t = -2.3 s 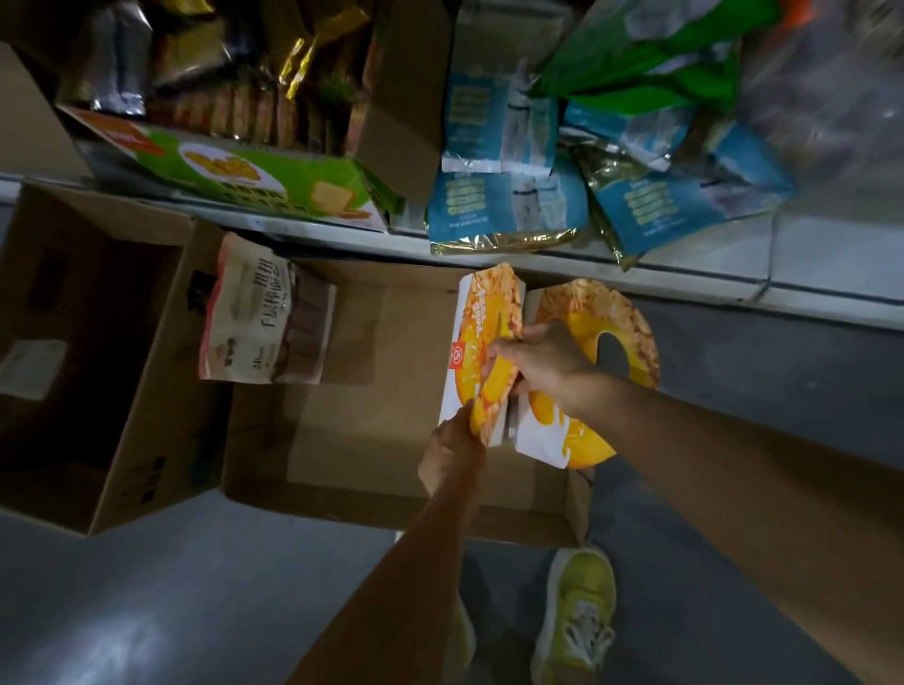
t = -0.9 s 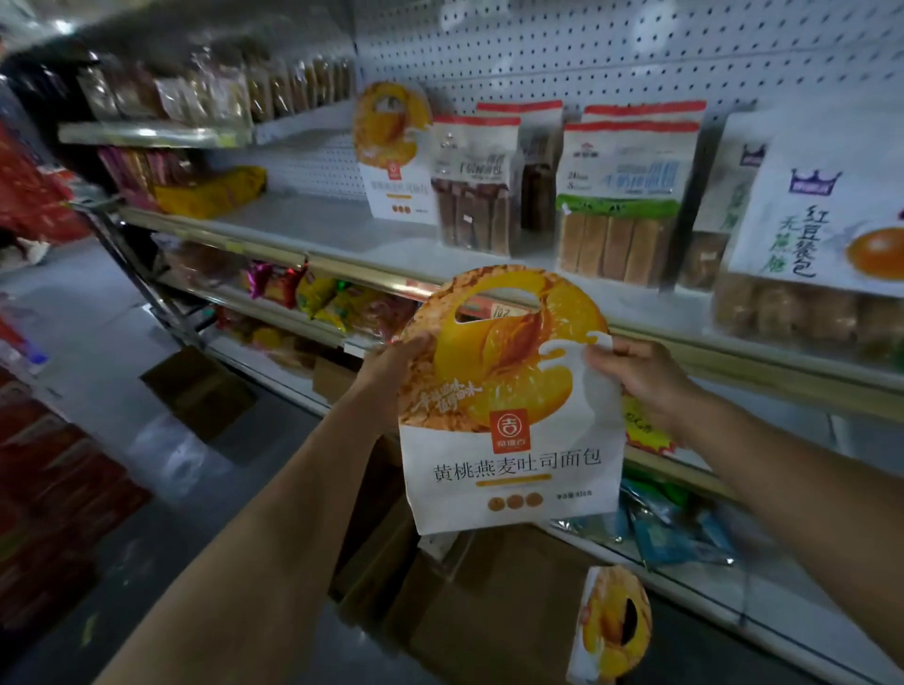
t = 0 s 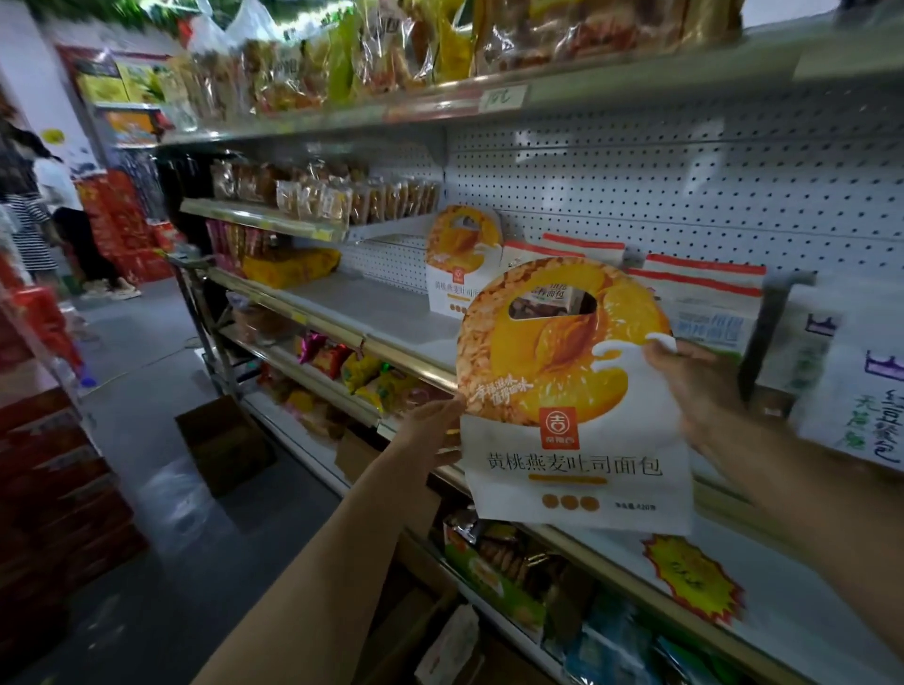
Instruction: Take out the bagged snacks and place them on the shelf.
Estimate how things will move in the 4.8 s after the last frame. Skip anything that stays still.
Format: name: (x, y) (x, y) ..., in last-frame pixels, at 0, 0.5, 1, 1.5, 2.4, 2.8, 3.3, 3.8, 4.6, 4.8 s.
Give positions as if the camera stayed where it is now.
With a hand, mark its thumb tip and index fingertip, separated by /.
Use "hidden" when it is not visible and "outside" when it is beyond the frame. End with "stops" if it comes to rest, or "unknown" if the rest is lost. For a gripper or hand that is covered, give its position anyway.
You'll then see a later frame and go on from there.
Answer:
yellow peach toast bag with handle: (569, 395) (431, 354) (396, 323) (410, 278) (442, 281) (442, 279) (431, 277) stops
left hand: (464, 396)/(470, 411) (367, 338)/(362, 347) (347, 303)/(345, 315) (379, 269)/(377, 275) (416, 279)/(422, 275) (415, 285)/(418, 275) (399, 291)/(405, 294) (421, 358)/(421, 360) (593, 609)/(594, 621) outside
right hand: (640, 340)/(644, 338) (491, 316)/(493, 318) (452, 298)/(455, 314) (451, 259)/(451, 270) (472, 268)/(481, 269) (464, 274)/(474, 272) (439, 299)/(440, 301) (447, 373)/(450, 381) outside outside

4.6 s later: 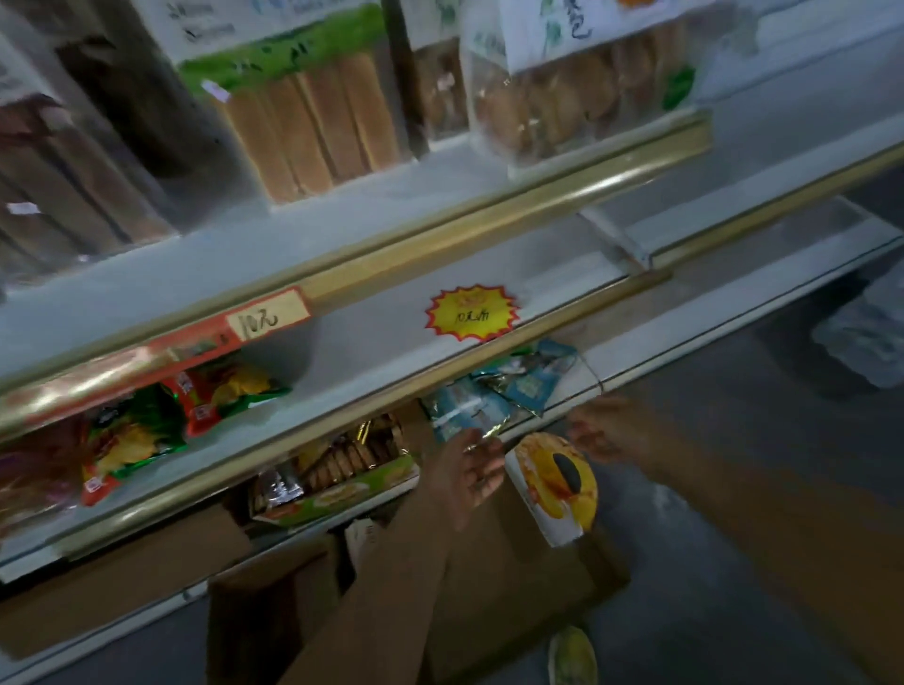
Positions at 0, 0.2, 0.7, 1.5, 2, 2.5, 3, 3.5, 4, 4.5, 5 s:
yellow peach toast bag with handle: (552, 487) (552, 487) (558, 490) (536, 514) (501, 515) (296, 586) hidden outside outside outside outside
left hand: (479, 433)/(491, 442) (528, 445)/(542, 456) (551, 437)/(541, 412) (519, 471)/(516, 462) (454, 491)/(429, 502) (5, 619)/(21, 632) unknown
right hand: (574, 414)/(573, 424) (624, 458)/(621, 465) (595, 499)/(609, 489) (577, 507)/(574, 510) (548, 503)/(549, 517) (257, 535)/(293, 518) unknown

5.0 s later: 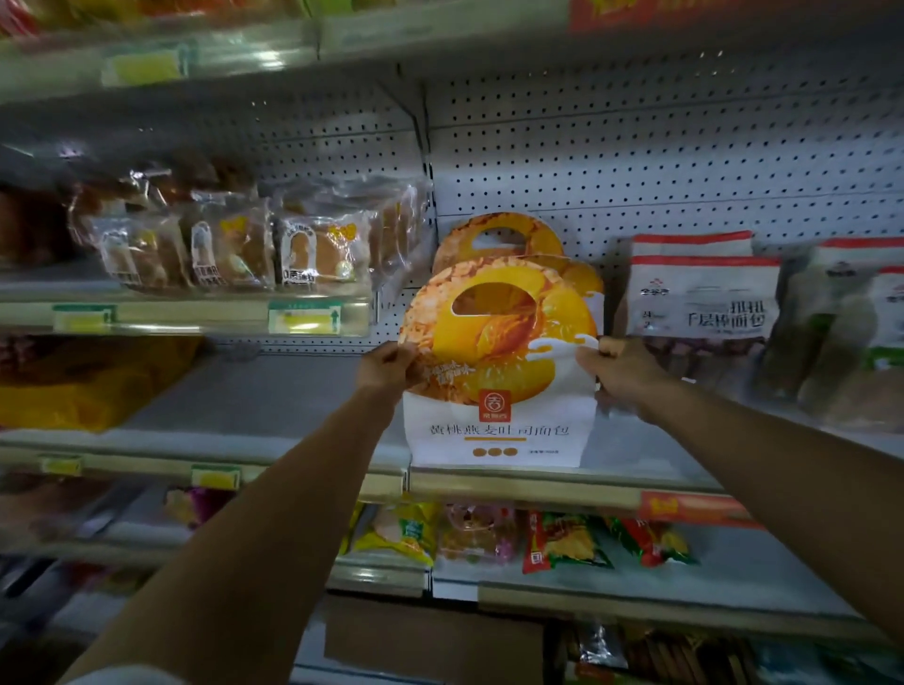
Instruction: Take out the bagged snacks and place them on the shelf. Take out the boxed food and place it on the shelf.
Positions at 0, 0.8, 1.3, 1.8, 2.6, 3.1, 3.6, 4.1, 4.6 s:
left hand: (412, 351)/(416, 360) (433, 338)/(421, 330) (483, 425)/(480, 412) outside outside outside outside (899, 660)/outside outside
right hand: (575, 352)/(573, 362) (562, 389)/(591, 352) (604, 466)/(605, 449) outside outside outside outside outside outside

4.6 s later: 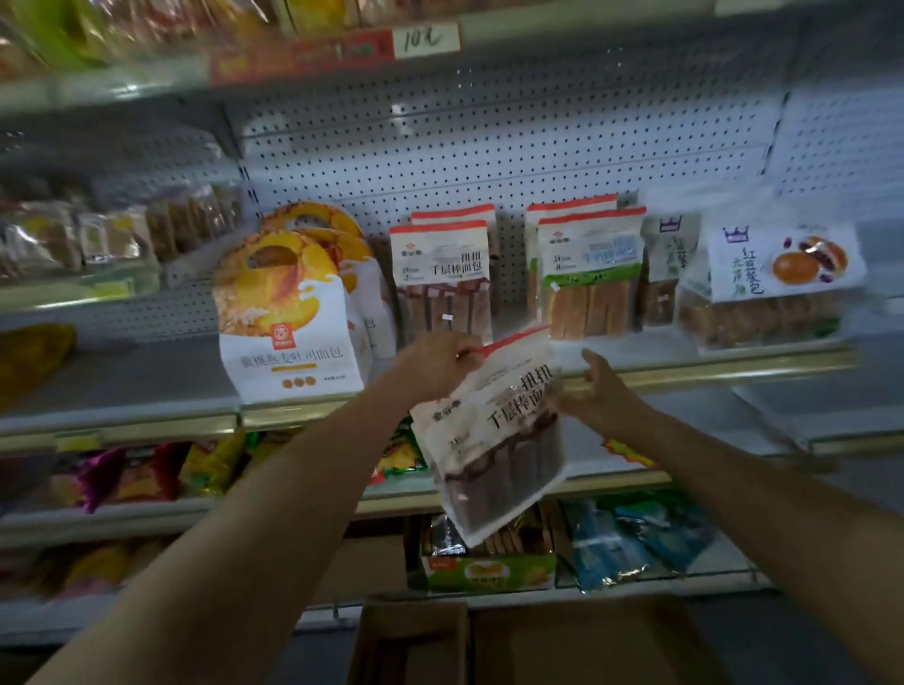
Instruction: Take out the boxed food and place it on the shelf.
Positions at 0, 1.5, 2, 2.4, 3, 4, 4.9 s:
chocolate bread stick bag with red top: (493, 435) (472, 332) (464, 292) (466, 298) (466, 305) stops
left hand: (476, 354)/(471, 370) (392, 367)/(440, 386) (459, 357)/(449, 347) (459, 353)/(453, 341) (455, 363)/(437, 352) (651, 324)/(648, 324) (841, 278)/(821, 281)
right hand: (543, 398)/(582, 349) (492, 330)/(498, 304) (480, 290)/(491, 264) (484, 302)/(498, 271) (486, 318)/(507, 287) (755, 296)/(754, 290) outside

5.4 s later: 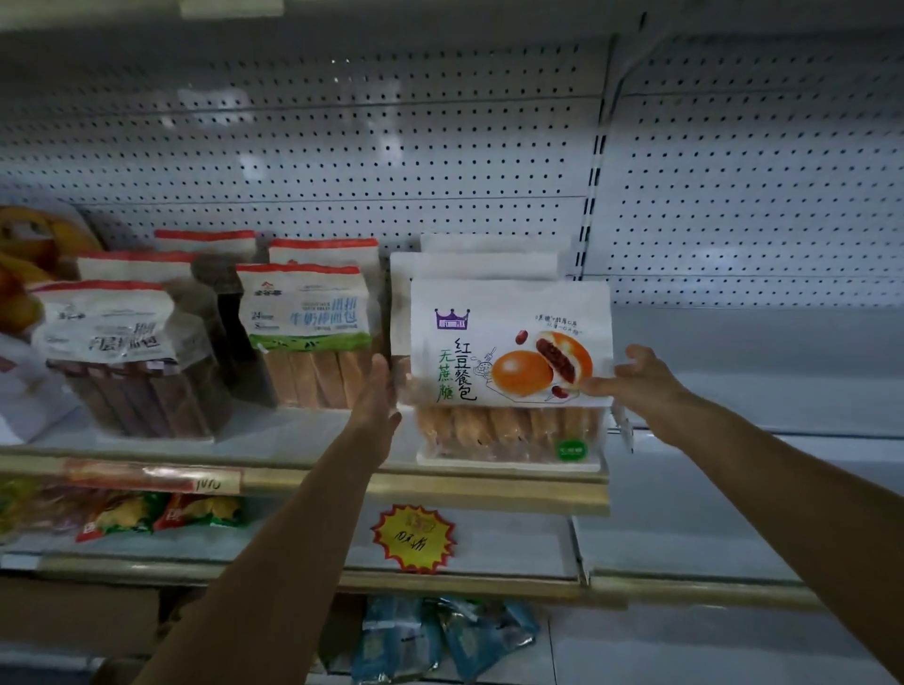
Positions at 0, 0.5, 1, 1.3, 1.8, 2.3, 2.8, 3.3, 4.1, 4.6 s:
left hand: (381, 348)/(395, 345) (397, 314)/(411, 323) (393, 331)/(444, 337) (452, 407)/(452, 387) (450, 427)/(447, 402) (438, 435)/(401, 407) (393, 448)/(373, 427) (247, 420)/(242, 394) (255, 384)/(253, 362) (301, 375)/(283, 346)
right hand: (574, 384)/(621, 349) (567, 397)/(580, 373) (566, 416)/(565, 375) (562, 426)/(561, 378) (550, 414)/(569, 375) (581, 440)/(615, 388) (527, 453)/(538, 405) (380, 414)/(400, 377) (309, 394)/(361, 359) (330, 374)/(376, 352)

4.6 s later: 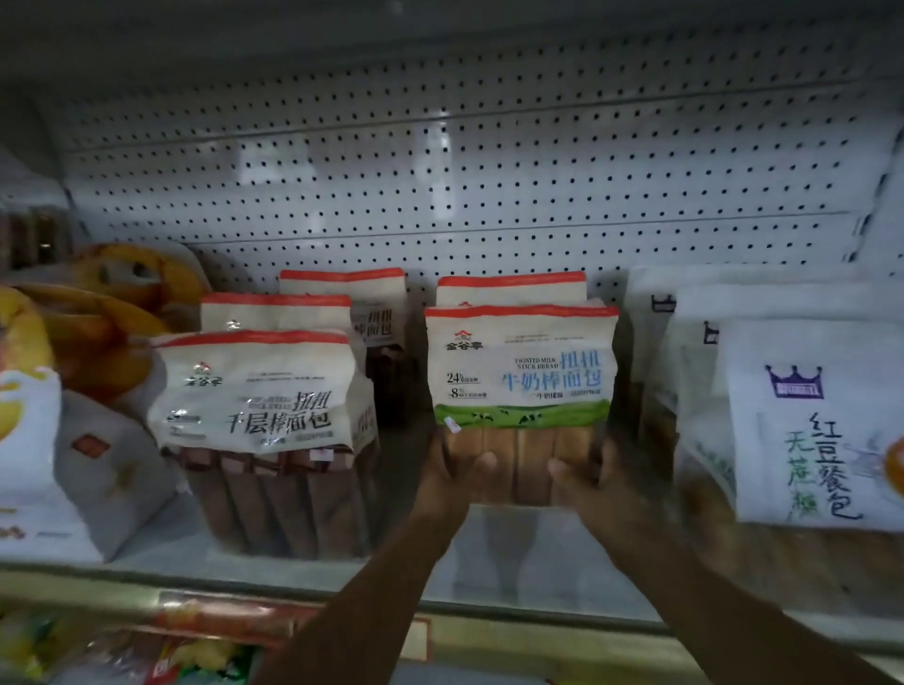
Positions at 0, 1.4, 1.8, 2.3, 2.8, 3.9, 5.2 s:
chocolate bread stick bag with red top: (268, 441) (268, 441) (268, 441) (268, 441) (294, 443) (313, 412) (207, 424)
milk bread stick bag with green stripe: (520, 405) (520, 380) stops
left hand: (490, 461)/(457, 418) (494, 455)/(478, 446) (350, 500)/(361, 498) (117, 453)/(146, 455) (183, 393)/(246, 405) (276, 492)/(285, 431) (131, 520)/(158, 511)
right hand: (546, 462)/(592, 427) (551, 444)/(593, 435) (463, 453)/(477, 442) (371, 473)/(406, 463) (292, 514)/(350, 440) (297, 485)/(353, 416) (241, 491)/(262, 479)

